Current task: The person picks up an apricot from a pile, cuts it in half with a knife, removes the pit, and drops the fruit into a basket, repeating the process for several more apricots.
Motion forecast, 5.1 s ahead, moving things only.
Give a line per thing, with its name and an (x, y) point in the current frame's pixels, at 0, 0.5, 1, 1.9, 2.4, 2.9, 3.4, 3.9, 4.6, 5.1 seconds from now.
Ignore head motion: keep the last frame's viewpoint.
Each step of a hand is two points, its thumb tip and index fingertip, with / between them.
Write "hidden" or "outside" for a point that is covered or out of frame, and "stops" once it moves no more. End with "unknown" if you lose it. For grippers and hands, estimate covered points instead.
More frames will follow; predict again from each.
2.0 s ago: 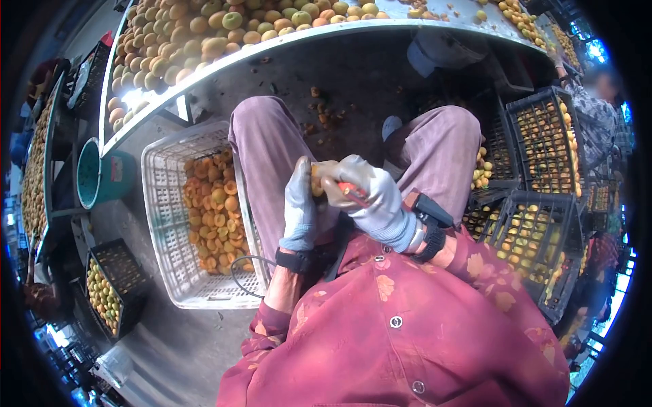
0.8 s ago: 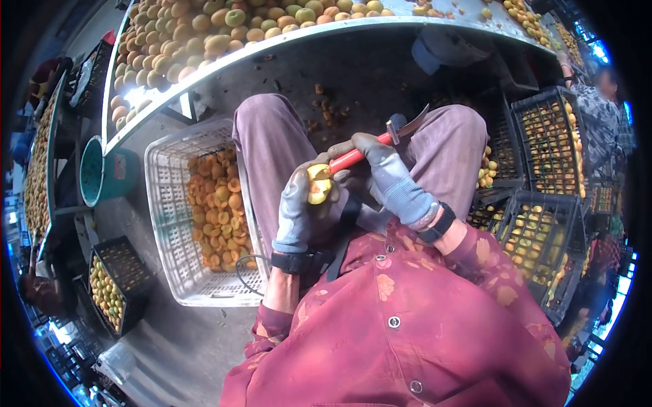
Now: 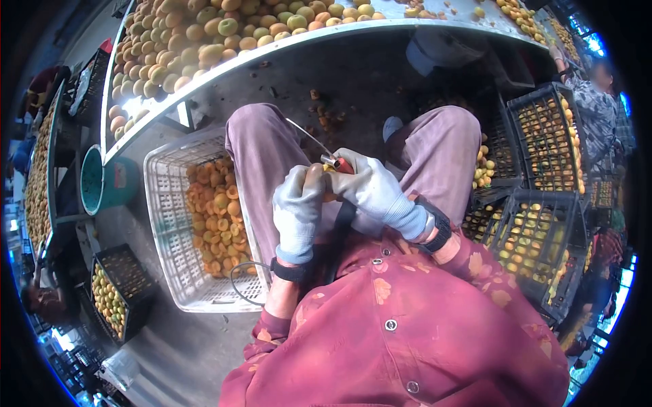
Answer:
red-handled curved knife: (332, 159) (333, 165) (344, 144) (339, 150) (347, 148) (349, 182) (368, 143) (366, 151) (354, 187) (384, 170)
yellow-green apricot: (325, 180) (316, 188) (314, 168) (316, 179) (306, 182) (297, 185) (299, 181) (296, 185) (305, 186) (298, 183)
left hand: (316, 170)/(320, 177) (285, 163)/(307, 169) (174, 206)/(203, 171) (331, 187)/(309, 157) (320, 188)/(302, 157) (316, 192)/(300, 154) (313, 191)/(298, 153) (316, 189)/(299, 158) (316, 189)/(304, 162) (306, 181)/(304, 162)
right hand: (324, 178)/(333, 178) (313, 182)/(316, 179) (320, 152)/(308, 150) (323, 157)/(314, 158) (328, 158)/(321, 146) (342, 195)/(337, 187) (356, 137)/(351, 136) (335, 155)/(336, 144) (335, 188)/(331, 174) (354, 178)/(352, 164)

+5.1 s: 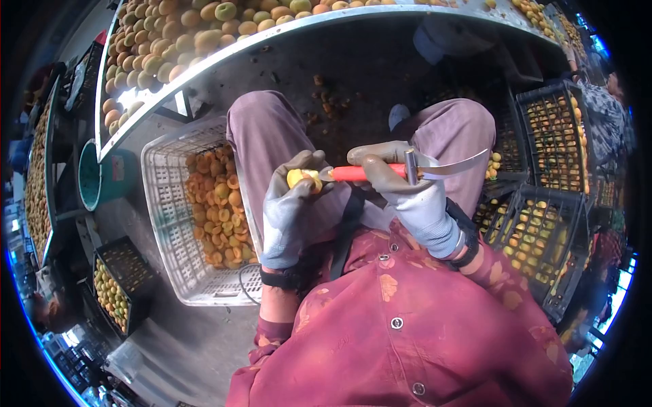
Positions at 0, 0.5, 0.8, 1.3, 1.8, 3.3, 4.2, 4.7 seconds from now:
red-handled curved knife: (399, 171) (389, 179) (385, 191) (362, 192) (380, 158) (360, 177) (353, 180) (379, 174)
yellow-green apricot: (304, 180) (294, 179) (297, 180) (306, 181) (299, 185) (290, 180) (293, 177) (295, 174)
left hand: (313, 179)/(310, 157) (289, 180)/(298, 151) (292, 182)/(300, 154) (292, 175)/(302, 158) (280, 177)/(293, 161) (266, 173)/(284, 154) (270, 171)/(290, 150) (276, 171)/(294, 146)
right hand: (366, 178)/(364, 164) (354, 185)/(345, 168) (349, 195)/(345, 171) (334, 194)/(332, 175) (341, 157)/(334, 160) (350, 163)/(333, 169) (351, 165)/(330, 169) (363, 159)/(339, 157)

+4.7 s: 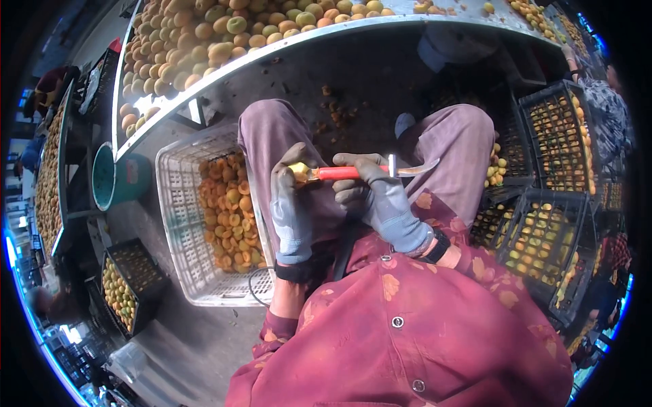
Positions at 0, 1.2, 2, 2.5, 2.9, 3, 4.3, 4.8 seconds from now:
red-handled curved knife: (377, 172) (396, 164) (343, 177) (347, 153) (397, 96) (416, 67) (487, 96) (481, 101)
yellow-green apricot: (300, 173) (303, 174) (326, 174) (327, 176) (213, 199) (191, 201) hidden hidden
yellow-orange apricot: (220, 52) (220, 52) (220, 52) (220, 52) (220, 52) (220, 52) (220, 52) (220, 36)
left hand: (282, 169)/(299, 148) (291, 170)/(304, 153) (314, 172)/(324, 171) (315, 175)/(322, 172) (199, 194)/(207, 181) (189, 202)/(183, 198) (210, 58)/(204, 42) (234, 46)/(228, 24)
right hand: (361, 158)/(340, 158) (366, 167)/(358, 163) (319, 189)/(329, 170) (328, 155)/(326, 161) (383, 86)/(369, 100) (403, 56)/(390, 68) (477, 89)/(459, 87) (474, 92)/(457, 85)

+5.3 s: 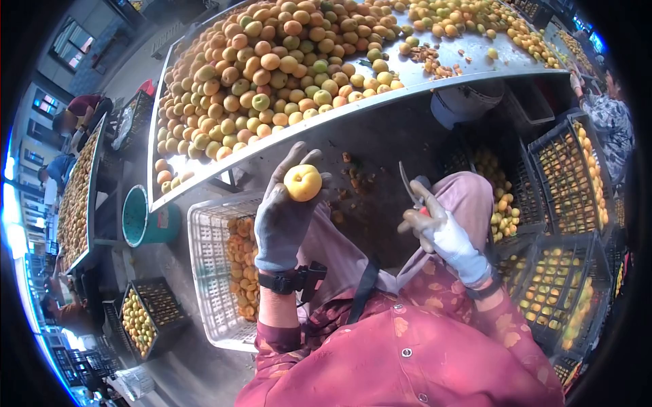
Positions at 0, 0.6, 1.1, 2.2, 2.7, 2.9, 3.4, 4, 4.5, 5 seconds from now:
red-handled curved knife: (420, 207) (386, 190) (390, 224) (340, 241) (337, 243) (338, 244) (361, 243) (353, 255) (348, 256) (347, 262)
yellow-orange apricot: (303, 182) (337, 242) (328, 247) (327, 253) (327, 254) (328, 254) (319, 254) (314, 246) (302, 246) (312, 249)
left hand: (277, 182)/(298, 149) (323, 249)/(342, 202) (306, 246)/(334, 210) (297, 228)/(329, 237) (298, 230)/(331, 236) (301, 235)/(331, 237) (293, 227)/(336, 234) (282, 226)/(330, 224) (274, 225)/(318, 224) (283, 225)/(327, 231)
right hand: (412, 214)/(415, 189) (378, 205)/(385, 179) (388, 239)/(377, 213) (336, 253)/(332, 217) (335, 255)/(331, 219) (334, 256)/(332, 220) (361, 240)/(346, 230) (354, 267)/(354, 264) (346, 269)/(352, 268) (345, 273)/(357, 267)

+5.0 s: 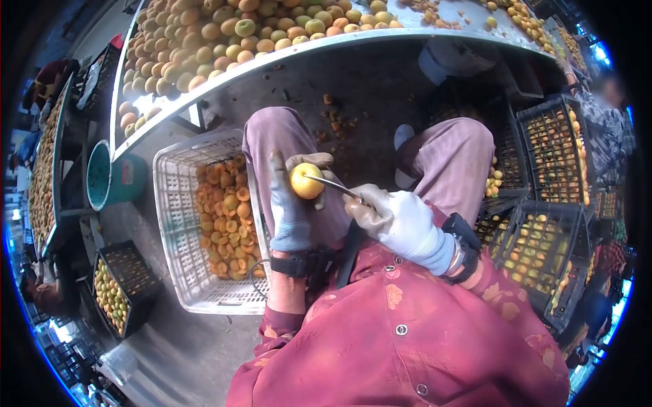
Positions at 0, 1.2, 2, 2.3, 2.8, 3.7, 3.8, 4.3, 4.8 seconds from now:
red-handled curved knife: (351, 194) (351, 198) (356, 196) (366, 189) (363, 194) (358, 195) (360, 194) (356, 195) (364, 165)
yellow-orange apricot: (307, 180) (315, 174) (328, 173) (334, 171) (332, 173) (331, 176) (332, 176) (334, 180) (347, 189)
left hand: (271, 150)/(324, 160) (292, 161)/(326, 148) (309, 159)/(344, 160) (323, 160)/(350, 164) (316, 155)/(353, 173) (311, 153)/(358, 176) (311, 153)/(356, 174) (317, 165)/(353, 180) (346, 183)/(352, 181)
right hand: (350, 207)/(362, 202) (344, 209)/(353, 204) (349, 204)/(360, 201) (360, 197)/(373, 196) (356, 203)/(370, 199) (353, 201)/(364, 195) (356, 200)/(370, 197) (349, 203)/(356, 204) (353, 183)/(360, 181)

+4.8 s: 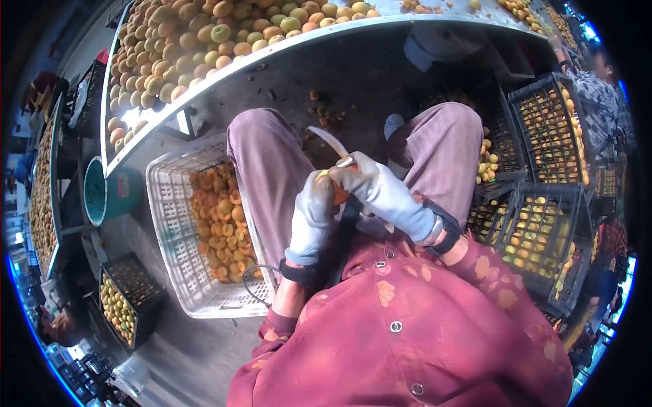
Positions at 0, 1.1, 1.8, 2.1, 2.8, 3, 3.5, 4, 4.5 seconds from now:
red-handled curved knife: (345, 160) (368, 127) (329, 118) (359, 137) (356, 191) (374, 165) (372, 188) (373, 149) (363, 146)
yellow-orange apricot: (330, 186) (306, 189) (301, 192) (302, 195) (309, 194) (307, 197) (303, 191) (308, 195) (308, 197)
left hand: (326, 180)/(335, 177) (312, 184)/(306, 156) (267, 171)/(316, 160) (268, 170)/(316, 163) (276, 172)/(320, 168) (277, 173)/(319, 173) (273, 172)/(311, 164) (282, 170)/(317, 171) (283, 170)/(319, 173)
right hand: (334, 180)/(344, 177) (361, 89)/(335, 102) (298, 115)/(293, 120) (329, 138)/(319, 134) (331, 198)/(331, 177) (345, 162)/(338, 163) (343, 185)/(342, 171) (354, 140)/(341, 151) (349, 140)/(338, 161)

